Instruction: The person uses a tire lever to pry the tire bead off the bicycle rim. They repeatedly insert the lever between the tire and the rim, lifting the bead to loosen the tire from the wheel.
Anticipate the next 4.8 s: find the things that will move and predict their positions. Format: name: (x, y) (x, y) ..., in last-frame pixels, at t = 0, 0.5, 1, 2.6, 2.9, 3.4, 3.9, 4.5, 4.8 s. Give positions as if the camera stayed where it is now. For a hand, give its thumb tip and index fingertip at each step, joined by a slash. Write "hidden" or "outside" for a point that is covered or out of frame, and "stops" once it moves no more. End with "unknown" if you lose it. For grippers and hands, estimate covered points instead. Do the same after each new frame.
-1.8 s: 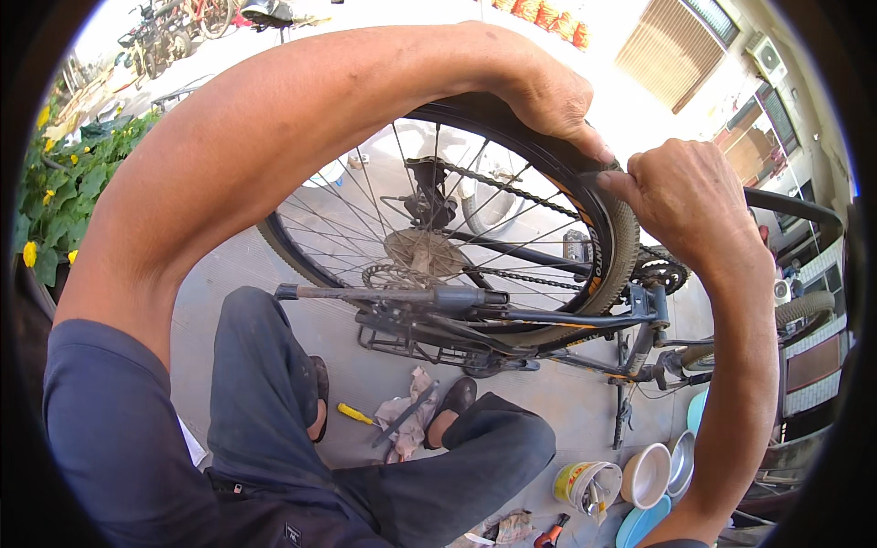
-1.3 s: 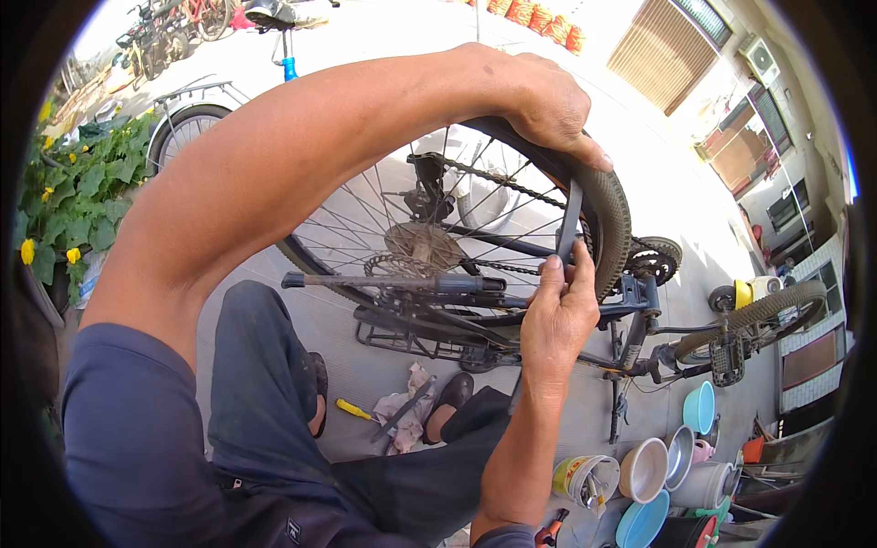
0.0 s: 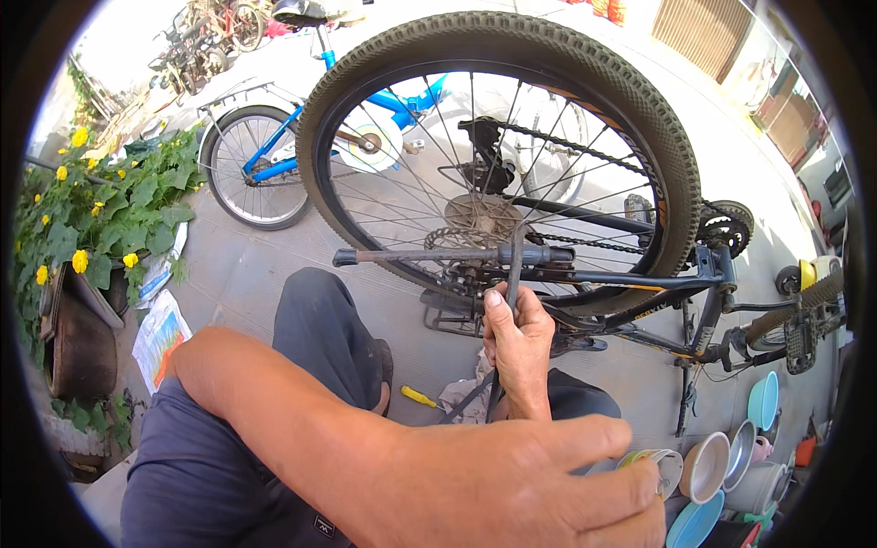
long flat metal tire lever: (507, 318) (502, 312) (490, 270) (588, 282) (617, 274) (710, 162) (710, 49) outside (713, 0)
left hand: (599, 526)/(623, 495) (505, 291)/(478, 283) (458, 187)/(441, 202) (559, 48)/(498, 40) (568, 42)/(508, 48) (580, 37)/(507, 58) (580, 43)/(516, 56) (591, 47)/(529, 58) (590, 46)/(530, 56)
right hand: (488, 291)/(486, 298) (475, 302)/(479, 300) (487, 292)/(507, 273) (587, 289)/(570, 283) (618, 286)/(607, 278) (735, 180)/(736, 168) (731, 47)/(740, 53) outside outside

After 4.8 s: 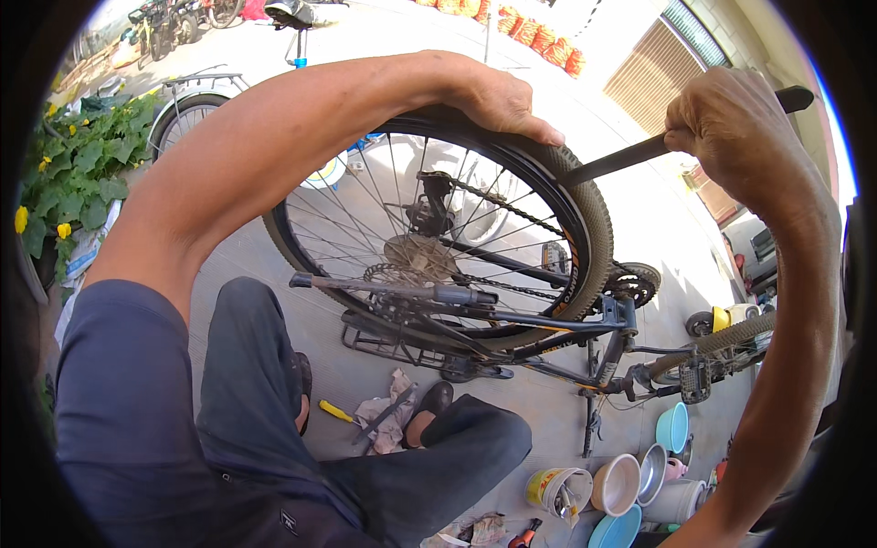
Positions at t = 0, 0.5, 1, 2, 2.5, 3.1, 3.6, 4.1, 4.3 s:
long flat metal tire lever: (678, 140) (681, 163) (678, 171) (580, 307) (437, 310) (441, 338) (457, 343) (466, 350) (466, 347)
black rear bicycle wheel with knobby tire: (436, 230) (438, 231) (434, 229) (433, 234) (435, 236) (447, 233) (458, 236) stops
left hand: (561, 143)/(506, 132) (565, 146)/(506, 131) (571, 152)/(507, 139) (572, 148)/(500, 135) (556, 159)/(498, 132) (423, 94)/(405, 89) (534, 155)/(515, 115) (564, 180)/(513, 132) (567, 177)/(509, 131)
right hand: (674, 124)/(691, 140) (686, 159)/(692, 171) (693, 168)/(702, 175) (570, 330)/(591, 307) (427, 306)/(424, 301) (426, 338)/(424, 340) (443, 339)/(438, 344) (461, 351)/(453, 340) (463, 351)/(455, 340)

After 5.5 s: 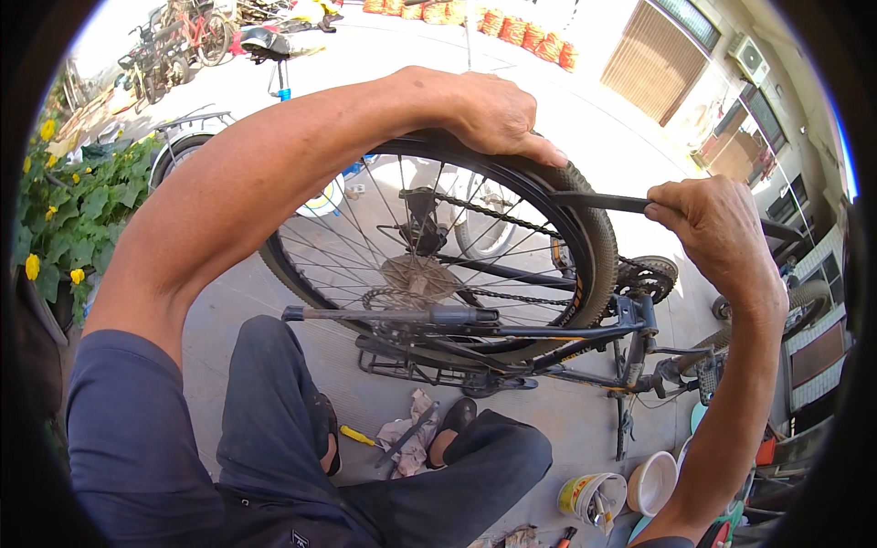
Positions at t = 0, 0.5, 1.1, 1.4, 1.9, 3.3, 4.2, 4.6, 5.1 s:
long flat metal tire lever: (671, 208) (623, 300) (497, 314) (449, 347) (501, 363) (529, 358) (614, 297) (638, 304) (647, 269)
black rear bicycle wheel with knobby tire: (436, 249) (437, 256) (438, 262) (448, 260) (447, 257) (459, 261) (457, 259) (464, 260) (454, 257)
left hand: (565, 167)/(493, 149) (571, 172)/(496, 151) (562, 177)/(492, 150) (537, 162)/(494, 131) (354, 112)/(355, 98) (580, 210)/(527, 160) (593, 202)/(534, 165) (599, 200)/(537, 167) (596, 195)/(533, 164)
right hand: (655, 208)/(659, 213) (617, 316)/(628, 282) (479, 312)/(499, 293) (437, 347)/(451, 330) (503, 341)/(496, 346) (536, 348)/(515, 344) (605, 275)/(607, 272) (634, 296)/(623, 302) (632, 264)/(648, 288)

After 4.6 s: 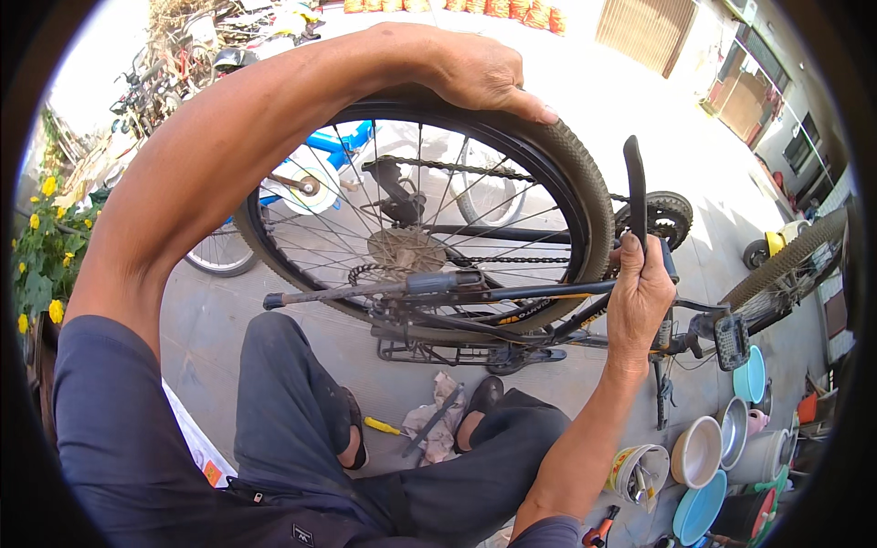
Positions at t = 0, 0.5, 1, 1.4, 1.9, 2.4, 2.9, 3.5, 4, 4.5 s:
long flat metal tire lever: (639, 244) (637, 197) (634, 232) (535, 261) (454, 308) (524, 335) (510, 328) (526, 309) (528, 313) (586, 276)
black rear bicycle wheel with knobby tire: (422, 219) (410, 218) (404, 221) (406, 229) (404, 229) (409, 219) (400, 221) (408, 228) (413, 219) (405, 216)
left hand: (557, 125)/(488, 109) (551, 119)/(481, 105) (543, 120)/(470, 105) (540, 119)/(467, 102) (506, 94)/(470, 77) (260, 124)/(273, 117) (288, 107)/(289, 99) (489, 115)/(443, 77) (538, 147)/(474, 101) (554, 134)/(472, 107)
right hand: (630, 234)/(622, 244) (617, 193)/(644, 221) (592, 210)/(621, 231) (523, 251)/(545, 236) (439, 289)/(457, 277) (552, 292)/(538, 305) (536, 293)/(514, 294) (531, 294)/(519, 283) (534, 298)/(520, 297) (586, 261)/(575, 271)

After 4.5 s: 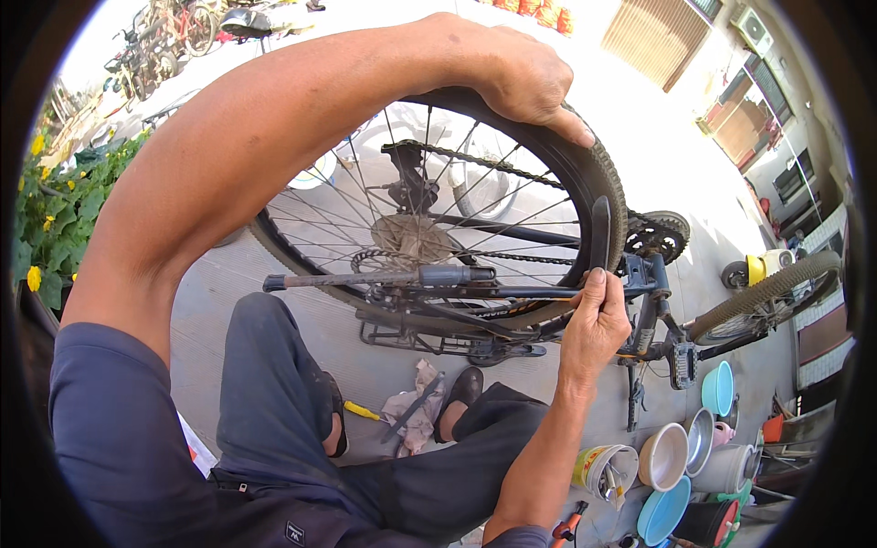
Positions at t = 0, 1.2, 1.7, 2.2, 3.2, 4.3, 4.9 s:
long flat metal tire lever: (596, 285) (708, 190) (553, 274) (492, 301) (650, 278) (584, 230) (427, 312)
black rear bicycle wheel with knobby tire: (433, 208) (438, 208) (428, 211) (432, 215) (415, 199) (407, 211) (406, 207)
left hand: (593, 151)/(514, 109) (600, 146)/(521, 112) (592, 146)/(507, 105) (551, 119)/(505, 74) (532, 79)/(461, 81) (541, 91)/(462, 81) (532, 97)/(477, 75)
right hand: (599, 271)/(585, 278) (657, 189)/(671, 203) (540, 265)/(550, 251) (482, 291)/(493, 275) (607, 209)/(610, 197) (555, 204)/(575, 177) (434, 273)/(426, 275)

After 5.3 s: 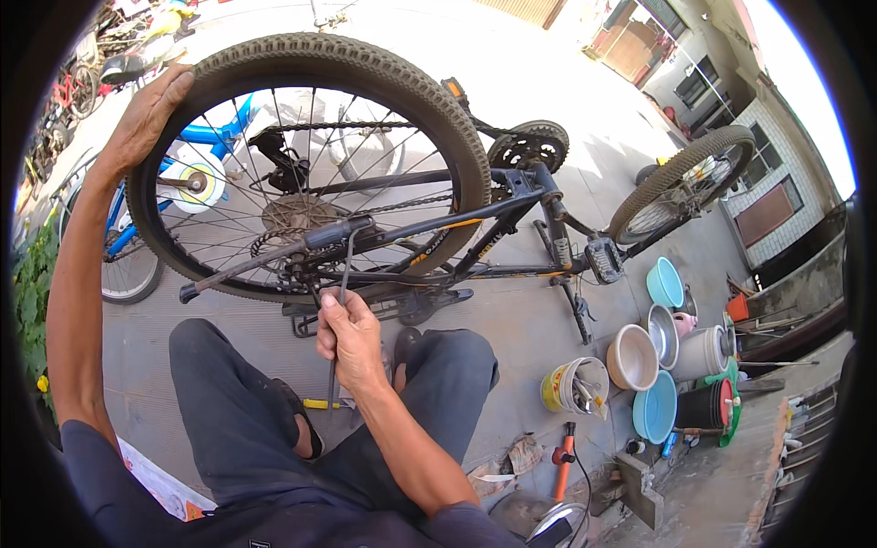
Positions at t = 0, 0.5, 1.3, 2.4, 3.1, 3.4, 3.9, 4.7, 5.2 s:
long flat metal tire lever: (340, 308) (324, 359) (481, 191) (517, 149) (469, 96) (472, 58) (513, 68) (360, 184) (317, 285)
black rear bicycle wheel with knobby tire: (307, 178) (317, 174) (286, 177) (296, 169) (268, 172) (269, 170) (283, 168) (278, 185) (281, 191)
left hand: (191, 76)/(191, 82) (222, 61)/(214, 53) (278, 51)/(266, 40) (348, 38)/(298, 59) (335, 35)/(285, 64) (337, 37)/(297, 62) (346, 34)/(305, 58) (345, 42)/(291, 62) (323, 44)/(280, 59)
right hand: (330, 296)/(322, 299) (300, 345)/(307, 352) (469, 154)/(468, 149) (493, 125)/(509, 125) (429, 92)/(467, 116) (426, 65)/(481, 90) (427, 70)/(472, 77) (347, 155)/(355, 157) (302, 272)/(304, 264)

